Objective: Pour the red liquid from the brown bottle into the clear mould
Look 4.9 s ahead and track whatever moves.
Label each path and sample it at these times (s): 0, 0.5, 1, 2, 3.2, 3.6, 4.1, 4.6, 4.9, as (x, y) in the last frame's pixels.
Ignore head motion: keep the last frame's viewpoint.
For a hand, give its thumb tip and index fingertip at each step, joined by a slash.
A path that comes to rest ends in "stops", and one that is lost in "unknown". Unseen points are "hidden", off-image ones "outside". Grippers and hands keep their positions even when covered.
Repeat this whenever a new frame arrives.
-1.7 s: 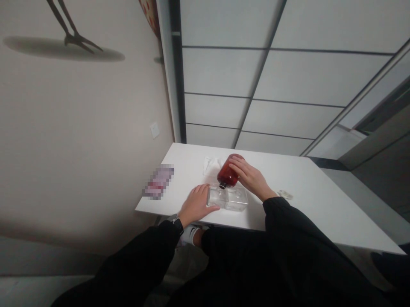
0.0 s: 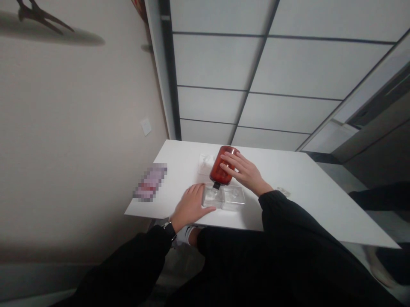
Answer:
brown bottle: (225, 165) (225, 166) (236, 168) (249, 171) (251, 169) (252, 170) (250, 173) (229, 167) (227, 167)
right hand: (231, 168)/(218, 167) (231, 168)/(218, 166) (243, 171)/(236, 157) (256, 173)/(244, 167) (258, 173)/(242, 170) (260, 175)/(240, 174) (258, 175)/(246, 164) (237, 168)/(223, 161) (234, 169)/(219, 165)

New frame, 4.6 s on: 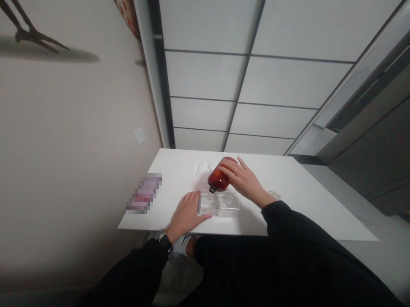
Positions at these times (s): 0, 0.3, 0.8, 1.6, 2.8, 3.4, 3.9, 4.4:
brown bottle: (222, 174) (221, 175) (221, 174) (218, 176) (231, 178) (247, 179) (243, 178) (238, 178)
right hand: (230, 174)/(217, 168) (228, 175)/(213, 172) (227, 176)/(211, 175) (228, 179)/(208, 183) (243, 181)/(228, 167) (259, 185)/(238, 176) (250, 184)/(228, 183) (244, 185)/(223, 189)

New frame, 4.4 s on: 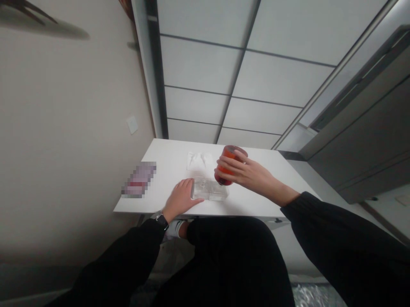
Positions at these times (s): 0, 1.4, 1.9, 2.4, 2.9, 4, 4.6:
brown bottle: (229, 165) (240, 182) (239, 180) (234, 179) stops
black bottle cap: hidden (229, 166) (229, 166) hidden hidden (245, 157) (242, 162)
left hand: (202, 198)/(198, 182) (198, 190)/(196, 180) (209, 196)/(203, 167) (212, 184)/(213, 175) (203, 163)/(200, 150) (191, 156)/(190, 151) (192, 156)/(192, 152)
right hand: (234, 171)/(215, 174) (239, 185)/(243, 178) (237, 183)/(241, 177) (230, 180)/(230, 176) (234, 179)/(234, 173) (242, 160)/(242, 155) (238, 164)/(241, 163)

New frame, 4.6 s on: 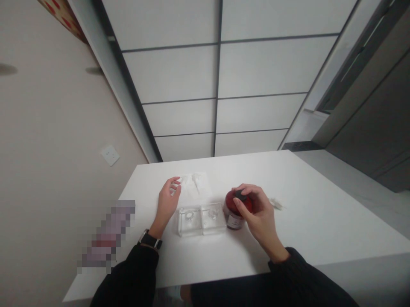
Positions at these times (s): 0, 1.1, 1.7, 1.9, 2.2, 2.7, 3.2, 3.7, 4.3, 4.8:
left hand: (179, 186)/(179, 179) (180, 186)/(181, 180) (180, 187)/(182, 181) (181, 187)/(182, 182) (182, 187)/(183, 182) (182, 187)/(184, 182) (180, 184)/(177, 194) (173, 182)/(174, 182) (176, 184)/(178, 182) (178, 185)/(181, 185)
right hand: (236, 198)/(240, 195) (237, 198)/(238, 197) (247, 196)/(232, 195) (236, 196)/(233, 196) (232, 195)/(236, 196) (244, 195)/(233, 195) (244, 195)/(232, 195) (247, 194)/(234, 194) (247, 195)/(236, 193) (249, 194)/(241, 195)

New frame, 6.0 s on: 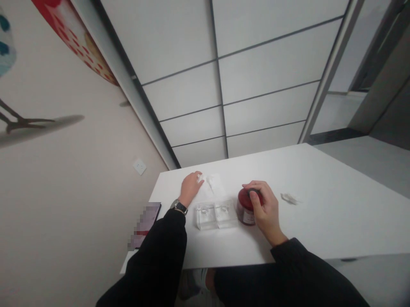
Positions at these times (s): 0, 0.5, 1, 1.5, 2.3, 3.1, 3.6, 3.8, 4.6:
white pump head: (201, 178) (199, 198) (202, 206) (204, 208) stops
left hand: (204, 174)/(202, 171) (201, 204)/(194, 195) (205, 211)/(199, 205) (210, 216)/(207, 203) (210, 216)/(205, 200) (206, 213)/(206, 205) (206, 212)/(205, 204) (207, 212)/(205, 207) (208, 213)/(206, 208)

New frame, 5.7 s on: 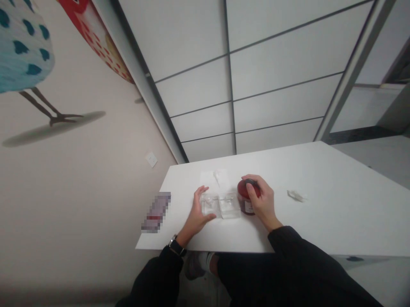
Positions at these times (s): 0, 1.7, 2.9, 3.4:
white pump head: (216, 176) (230, 200) (230, 197) (230, 197)
left hand: (214, 214)/(204, 188) (230, 203)/(231, 195) (209, 223)/(204, 206) (208, 222)/(206, 210)

